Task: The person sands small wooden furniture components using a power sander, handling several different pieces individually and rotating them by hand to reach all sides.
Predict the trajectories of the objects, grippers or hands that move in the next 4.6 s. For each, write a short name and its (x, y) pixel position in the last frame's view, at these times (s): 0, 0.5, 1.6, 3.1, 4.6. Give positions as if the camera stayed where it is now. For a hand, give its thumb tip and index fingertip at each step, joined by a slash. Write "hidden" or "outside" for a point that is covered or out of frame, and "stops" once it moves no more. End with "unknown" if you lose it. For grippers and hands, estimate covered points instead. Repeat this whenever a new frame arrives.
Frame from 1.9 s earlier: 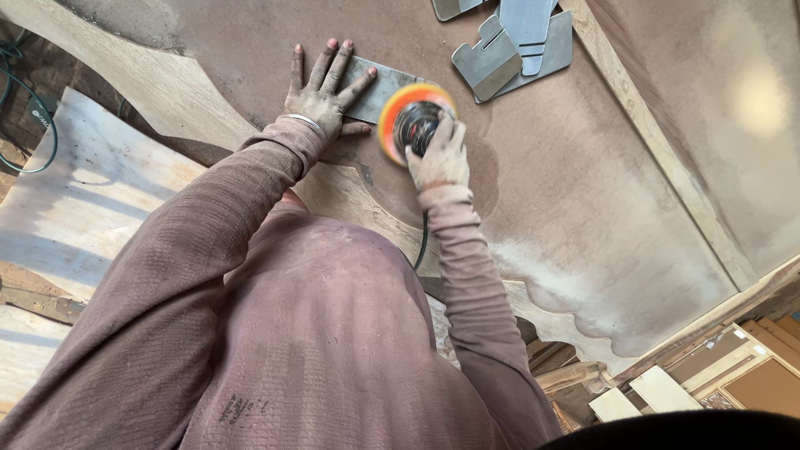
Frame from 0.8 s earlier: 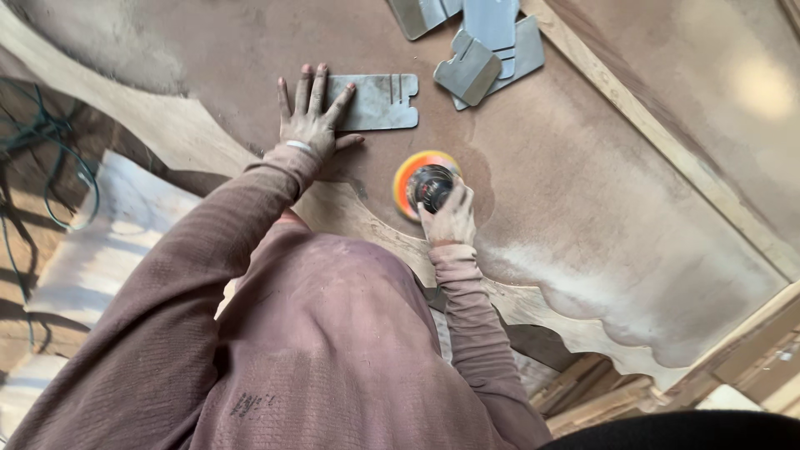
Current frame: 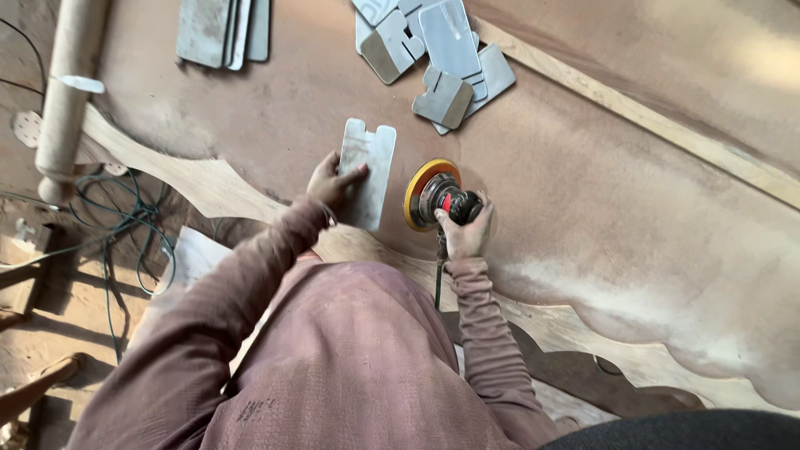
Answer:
orbital power sander with yellow-orange pad: (441, 199) (401, 212) (406, 232) (399, 197) (441, 211)
long gray notched plate with two slots: (365, 174) (367, 174) (365, 188) (327, 154) (358, 169)
left hand: (365, 166)/(359, 158) (357, 167)/(360, 168) (349, 161)/(368, 184) (334, 158)/(333, 151) (349, 164)/(355, 161)
right hand: (435, 213)/(471, 192) (397, 236)/(432, 201) (409, 251)/(431, 204) (397, 222)/(433, 187) (449, 229)/(464, 189)

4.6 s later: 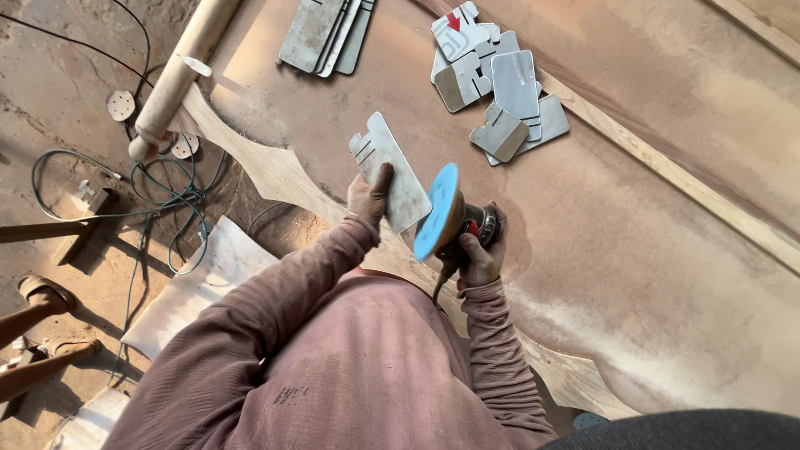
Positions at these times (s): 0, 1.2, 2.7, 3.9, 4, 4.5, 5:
orbital power sander with yellow-orange pad: (460, 221) (430, 220) (412, 178) (442, 196) (437, 184) (391, 187) (414, 210)
long gray notched plate with two slots: (391, 171) (358, 186) (383, 120) (373, 186) (369, 169) (362, 101) (355, 110)
left hand: (384, 163)/(390, 165) (376, 195)/(389, 203) (380, 96)/(392, 110) (376, 181)/(359, 169) (374, 165)/(357, 161) (348, 78)/(345, 104) (345, 121)/(346, 116)
right hand: (464, 237)/(486, 206) (430, 239)/(468, 209) (410, 194)/(445, 159) (444, 211)/(470, 170) (429, 205)/(466, 170) (387, 210)/(427, 179) (410, 226)/(443, 199)

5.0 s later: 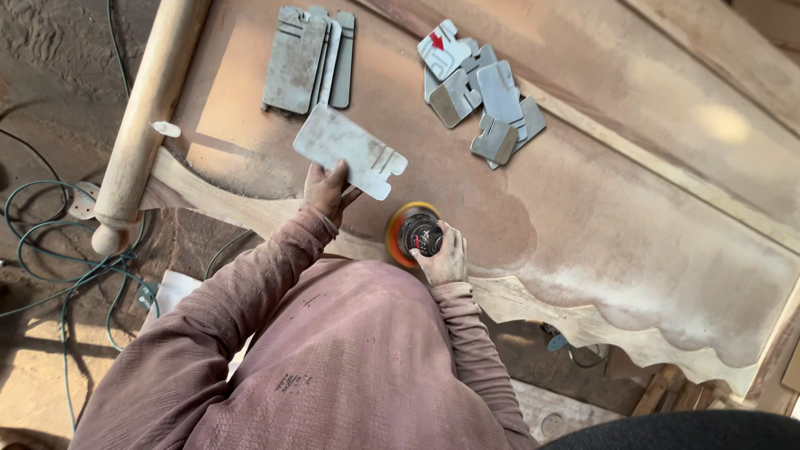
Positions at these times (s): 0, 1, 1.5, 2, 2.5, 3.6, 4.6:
orbital power sander with yellow-orange pad: (416, 235) (431, 241) (437, 232) (441, 230) (450, 238) (446, 269) (454, 267)
long gray notched plate with two slots: (350, 151) (381, 214) (381, 224) (373, 243) (371, 243) (374, 238) (366, 245)
left hand: (343, 163)/(341, 157) (383, 244)/(377, 180) (388, 257)/(374, 197) (382, 274)/(387, 215) (377, 278)/(391, 212) (381, 274)/(378, 199) (379, 259)/(403, 217)
right hand: (415, 251)/(442, 221) (428, 252)/(455, 231) (439, 254)/(468, 216) (447, 244)/(458, 208) (458, 250)/(468, 213) (456, 283)/(465, 240) (467, 273)/(458, 230)

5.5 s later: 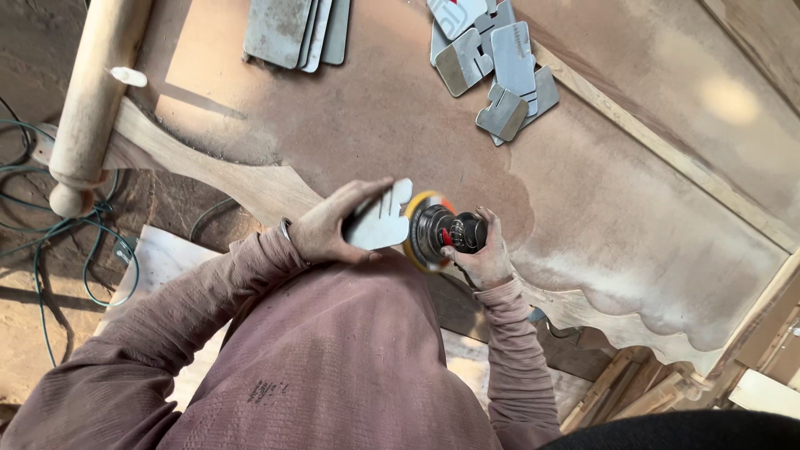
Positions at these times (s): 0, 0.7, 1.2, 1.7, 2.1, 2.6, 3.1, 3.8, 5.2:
orbital power sander with yellow-orange pad: (441, 231) (466, 228) (470, 212) (468, 219) (433, 213) (426, 205) (445, 198) stops
long gray notched plate with two slots: (375, 217) (383, 238) (367, 227) (378, 231) (383, 237) (389, 236) (429, 206) (426, 223) (427, 223)
left hand: (375, 259)/(389, 176) (384, 280)/(395, 208) (374, 266)/(396, 194) (379, 270)/(393, 191) (380, 279)/(413, 224) (382, 282)/(414, 230) (408, 237)/(417, 188) (401, 201)/(418, 181) (388, 209)/(430, 199)
right hand: (446, 251)/(479, 210) (453, 255)/(524, 243) (468, 243)/(526, 207) (463, 247)/(518, 211) (427, 232)/(466, 204) (414, 231)/(447, 194) (449, 222)/(447, 205) (445, 216)/(448, 208) (445, 224)/(450, 216)

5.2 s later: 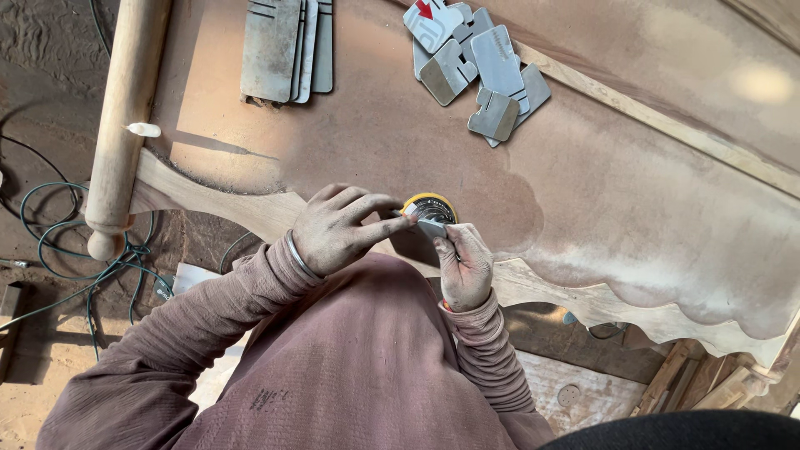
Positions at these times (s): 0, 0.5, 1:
left hand: (378, 228)/(415, 214) (402, 228)/(407, 215) (400, 219)/(410, 202)

